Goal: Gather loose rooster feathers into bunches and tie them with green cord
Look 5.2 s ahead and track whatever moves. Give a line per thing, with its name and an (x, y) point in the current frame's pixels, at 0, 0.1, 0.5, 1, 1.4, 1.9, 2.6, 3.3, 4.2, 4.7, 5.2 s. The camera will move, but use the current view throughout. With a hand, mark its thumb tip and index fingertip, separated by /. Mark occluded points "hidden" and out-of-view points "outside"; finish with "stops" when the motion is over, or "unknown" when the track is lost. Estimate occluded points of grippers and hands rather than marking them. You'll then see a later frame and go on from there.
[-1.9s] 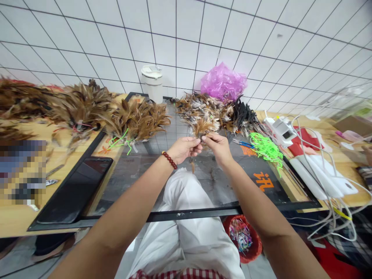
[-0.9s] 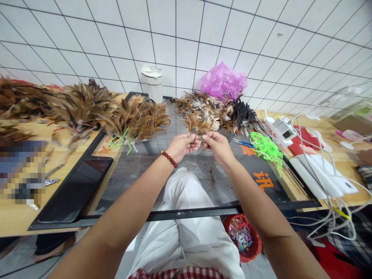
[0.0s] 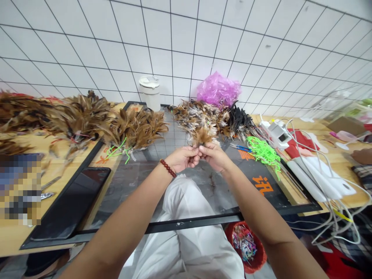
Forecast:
small bunch of brown feathers: (202, 139) (202, 140) (201, 138) (191, 149) (197, 141) (203, 153) (190, 148) (190, 145) (201, 145) (195, 148) (195, 148)
left hand: (203, 150)/(200, 155) (204, 151)/(202, 156) (200, 149)/(197, 153) (193, 154)/(190, 156) (196, 135)/(195, 145) (201, 147)/(202, 149) (191, 139)/(193, 147) (196, 145)/(195, 154) (194, 150)/(194, 154) (202, 145)/(205, 142) (201, 144)/(198, 154)
right hand: (199, 148)/(199, 151) (200, 146)/(201, 152) (206, 139)/(205, 140) (194, 154)/(187, 145) (199, 147)/(197, 151) (196, 147)/(197, 154) (190, 149)/(191, 161) (194, 145)/(190, 138) (213, 131)/(213, 141) (197, 141)/(197, 146) (198, 141)/(197, 147)

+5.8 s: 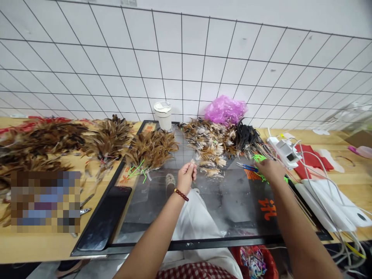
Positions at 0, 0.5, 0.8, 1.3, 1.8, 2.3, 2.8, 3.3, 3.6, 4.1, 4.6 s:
small bunch of brown feathers: (192, 168) (191, 171) stops
bundle of green cords: (266, 167) (270, 171) (266, 169) (263, 174) (263, 171) (267, 178) (263, 173) stops
right hand: (256, 162)/(262, 167) (265, 162)/(268, 157) (257, 167)/(259, 169) (266, 163)/(267, 163) (247, 168)/(245, 166) (258, 162)/(255, 162) (248, 161)/(244, 162) (198, 170)/(201, 173) (200, 173)/(201, 174) stops

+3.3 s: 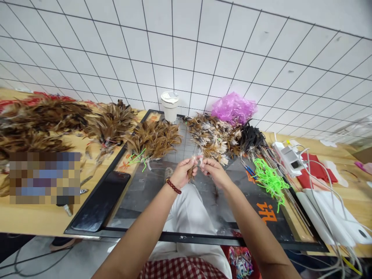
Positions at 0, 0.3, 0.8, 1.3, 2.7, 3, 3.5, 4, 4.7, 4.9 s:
blue thread snips: (249, 170) (249, 170) (249, 170) (249, 170) (247, 166) (234, 166) (204, 165) (214, 165) (205, 166) (205, 166)
right hand: (200, 165)/(202, 168) (201, 167)/(202, 169) (204, 165)/(202, 169) (203, 165)/(203, 167) (250, 169)/(252, 172) (254, 163)/(254, 165) (202, 167)/(199, 168) (205, 162)/(205, 164) (205, 168)/(200, 167) (205, 167)/(201, 169)

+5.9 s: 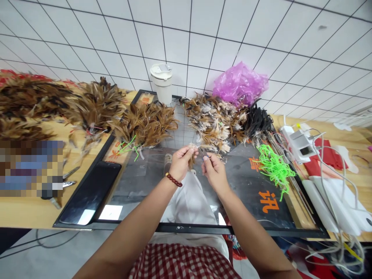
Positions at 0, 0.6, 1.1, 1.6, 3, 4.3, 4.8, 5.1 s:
blue thread snips: (205, 156) (204, 156) (204, 155) (203, 157) (202, 157) (201, 157) (204, 157) (215, 156)

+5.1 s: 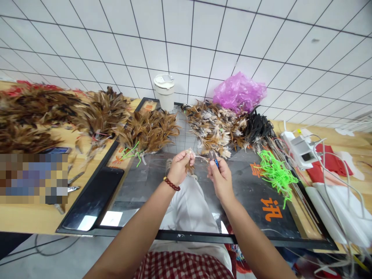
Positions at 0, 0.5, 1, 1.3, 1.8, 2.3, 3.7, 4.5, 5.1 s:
small bunch of brown feathers: (189, 164) (189, 165) (195, 170) (195, 171) (190, 166) (190, 167) (190, 167) (195, 172) (191, 167)
blue thread snips: (216, 161) (202, 163) (214, 163) (215, 162) (206, 166) (203, 167) (201, 167) (215, 164) (220, 164)
left hand: (193, 154)/(193, 158) (194, 154)/(193, 157) (202, 162)/(202, 166) (202, 161)/(202, 166) (194, 156)/(192, 159) (194, 157)/(192, 158) (194, 157)/(192, 159) (202, 163)/(201, 167) (196, 154)/(195, 158)
right hand: (211, 162)/(208, 162) (203, 166)/(199, 169) (206, 162)/(206, 166) (209, 161)/(206, 163) (201, 167)/(199, 165) (199, 169)/(196, 165) (198, 169)/(196, 167) (206, 162)/(206, 164) (211, 159)/(211, 164)

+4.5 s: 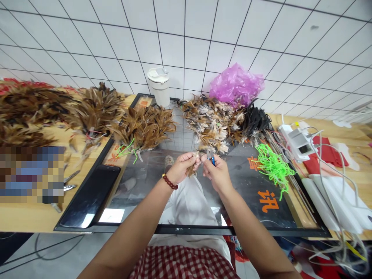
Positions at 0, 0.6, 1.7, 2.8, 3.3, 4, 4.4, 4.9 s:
small bunch of brown feathers: (191, 167) (187, 162) (175, 151) stops
blue thread snips: (212, 159) (216, 158) (214, 159) (204, 166) (202, 161) stops
short white cord: (201, 156) (201, 153) (205, 157) (192, 151) stops
left hand: (198, 159)/(198, 162) (193, 150)/(192, 154) (206, 160)/(205, 162) (195, 153)/(193, 153) (196, 155)/(197, 155) stops
right hand: (202, 157)/(203, 159) (208, 154)/(208, 159) (205, 157)/(204, 160) (198, 167)/(194, 168) (198, 162)/(195, 167) stops

